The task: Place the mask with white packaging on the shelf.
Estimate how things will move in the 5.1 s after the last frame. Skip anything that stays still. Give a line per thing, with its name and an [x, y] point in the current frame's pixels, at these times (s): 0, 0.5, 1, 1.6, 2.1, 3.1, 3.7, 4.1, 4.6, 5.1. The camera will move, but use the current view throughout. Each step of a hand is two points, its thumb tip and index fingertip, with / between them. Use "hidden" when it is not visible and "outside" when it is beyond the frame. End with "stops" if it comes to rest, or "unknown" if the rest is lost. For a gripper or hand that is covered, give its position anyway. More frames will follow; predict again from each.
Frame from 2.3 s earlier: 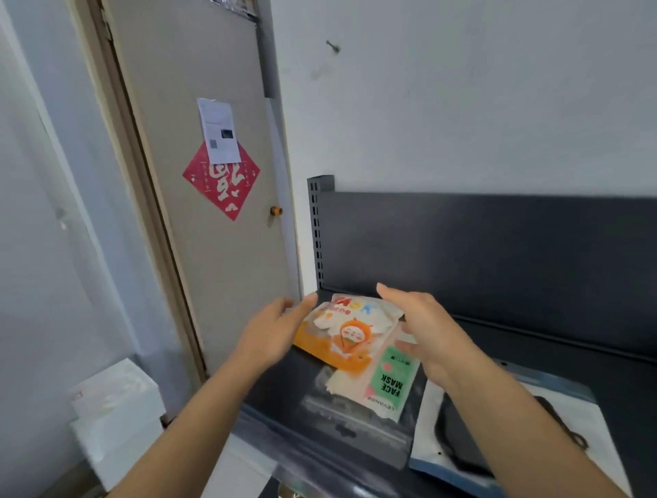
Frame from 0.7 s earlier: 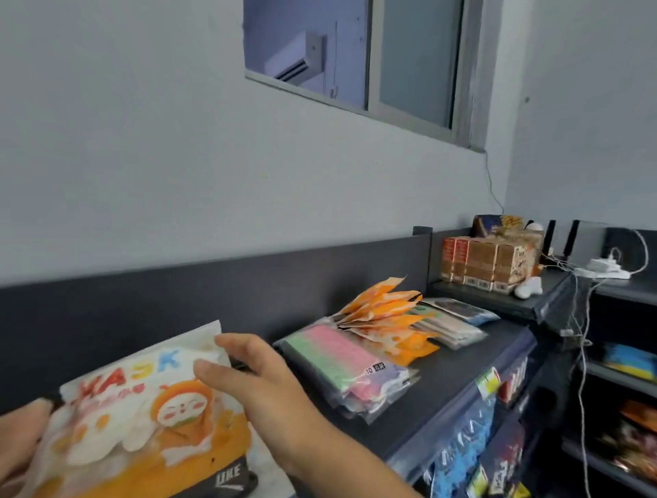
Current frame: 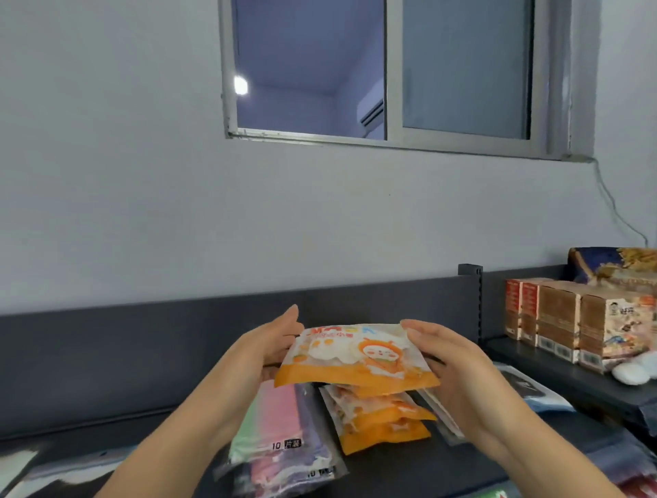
orange mask packet: [355, 357] [364, 316] [357, 339] [346, 332] stops
white mask packet with green label: outside outside outside outside outside outside outside [247, 473] [513, 464] [478, 378]
left hand: [303, 317]/[322, 341] [339, 287]/[338, 310] [343, 316]/[336, 338] [310, 310]/[272, 339] outside outside outside [192, 450]/[202, 426] [504, 452]/[478, 419] [494, 370]/[459, 349]
right hand: [406, 338]/[393, 328] [383, 289]/[379, 295] [368, 313]/[367, 324] [362, 277]/[351, 285] [66, 428]/[75, 438] outside outside/[8, 435] [246, 473]/[276, 437] [553, 466]/[556, 442] [502, 372]/[507, 361]

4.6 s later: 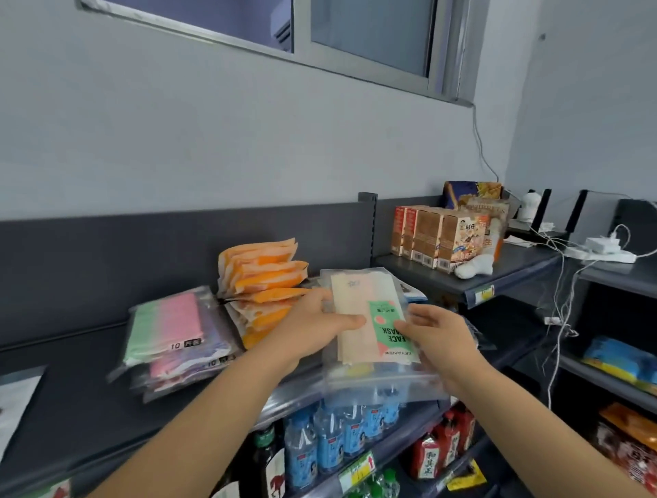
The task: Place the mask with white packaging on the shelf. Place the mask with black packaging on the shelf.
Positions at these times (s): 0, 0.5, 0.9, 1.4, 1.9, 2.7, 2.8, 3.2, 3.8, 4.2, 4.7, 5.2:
white mask packet with green label: [375, 331] [365, 282] [342, 286] stops
black mask packet: [15, 406] [15, 406] [15, 406] [15, 406] [15, 406] outside outside outside [356, 330] [419, 293] [392, 272] [382, 275]
left hand: [363, 315]/[349, 298] [373, 271]/[350, 259] [367, 273]/[343, 261] [295, 284]/[256, 254] outside outside outside outside [359, 404]/[334, 305] [445, 319]/[408, 272] [410, 281]/[379, 265] [406, 278]/[358, 258]
right hand: [396, 322]/[402, 309] [381, 275]/[386, 267] [356, 279]/[362, 280] [311, 262]/[305, 243] [25, 397]/[67, 320] outside outside outside [358, 345]/[380, 328] [429, 288]/[440, 281] [393, 264]/[401, 270] [384, 266]/[384, 254]

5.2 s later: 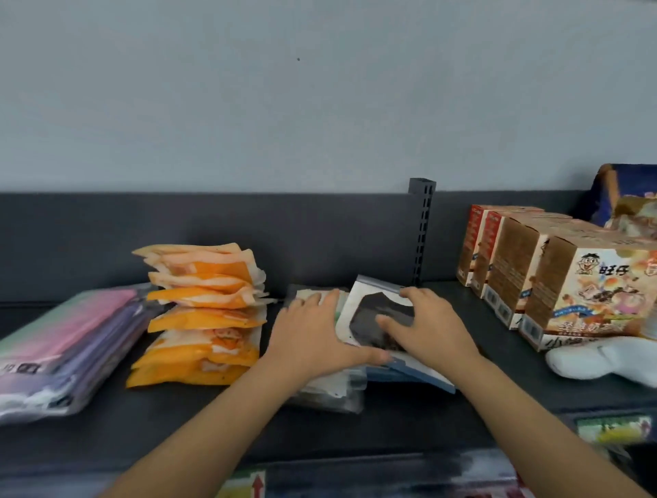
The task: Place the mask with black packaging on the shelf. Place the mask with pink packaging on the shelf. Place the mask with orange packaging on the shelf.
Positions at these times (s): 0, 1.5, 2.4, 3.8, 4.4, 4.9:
orange mask packet: [193, 252] [193, 252] [193, 252] [193, 252] [216, 265] [144, 278]
stack of pink mask packets: [67, 349] [52, 352] outside outside stops
stack of orange mask packets: [203, 318] [203, 318] [203, 318] [203, 318] [223, 329] [151, 341]
left hand: [393, 354]/[343, 289] [10, 325]/[25, 317] outside [49, 257]/[95, 292] [159, 262]/[179, 294] [81, 284]/[106, 304]
right hand: [377, 313]/[397, 288] [37, 332]/[89, 319] outside [226, 208]/[266, 237] [221, 268]/[235, 293] [136, 284]/[156, 291]

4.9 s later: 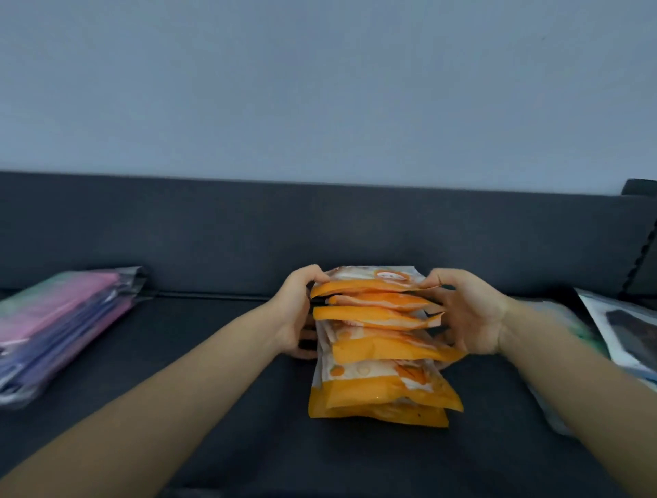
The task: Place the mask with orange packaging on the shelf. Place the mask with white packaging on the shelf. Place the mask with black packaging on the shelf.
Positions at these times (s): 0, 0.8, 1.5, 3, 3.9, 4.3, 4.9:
orange mask packet: [372, 278] [201, 279] [212, 274] stops
white mask packet with green label: [565, 329] [565, 329] [565, 329] [565, 350] [320, 332] [312, 331] [312, 331]
black mask packet: [626, 334] [626, 334] [626, 334] [626, 334] [626, 334] [633, 357] [620, 354]
stack of orange mask packets: [380, 347] [196, 342] [245, 319] stops
stack of white mask packets: [560, 365] [560, 365] [560, 365] [563, 378] [317, 362] [305, 354] [305, 354]
stack of black mask packets: [628, 344] [628, 344] [628, 344] [628, 344] [628, 344] [639, 371] [620, 366]
left hand: [332, 283]/[343, 305] [141, 285]/[140, 297] [157, 218]/[148, 191] [545, 367]/[528, 355] [333, 327]/[286, 290] [554, 355]/[480, 317] outside/[597, 353]
right hand: [419, 288]/[397, 295] [208, 290]/[215, 300] [287, 260]/[307, 279] [615, 339]/outside [370, 312]/[381, 310] [638, 331]/outside [649, 351]/outside

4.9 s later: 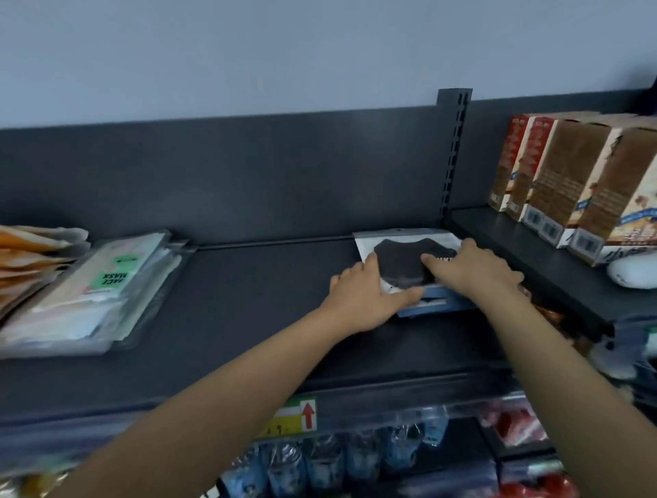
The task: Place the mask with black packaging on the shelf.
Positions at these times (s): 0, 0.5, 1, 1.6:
black mask packet: [413, 262] [393, 261] [287, 264] [242, 268]
stack of black mask packets: [416, 273] [399, 277] [289, 279] [244, 281]
left hand: [428, 289]/[383, 263] [413, 284]/[371, 259] [287, 274]/[248, 254] [237, 287]/[211, 262]
right hand: [422, 254]/[464, 249] [395, 255]/[442, 253] [300, 268]/[327, 262] [236, 277]/[280, 261]

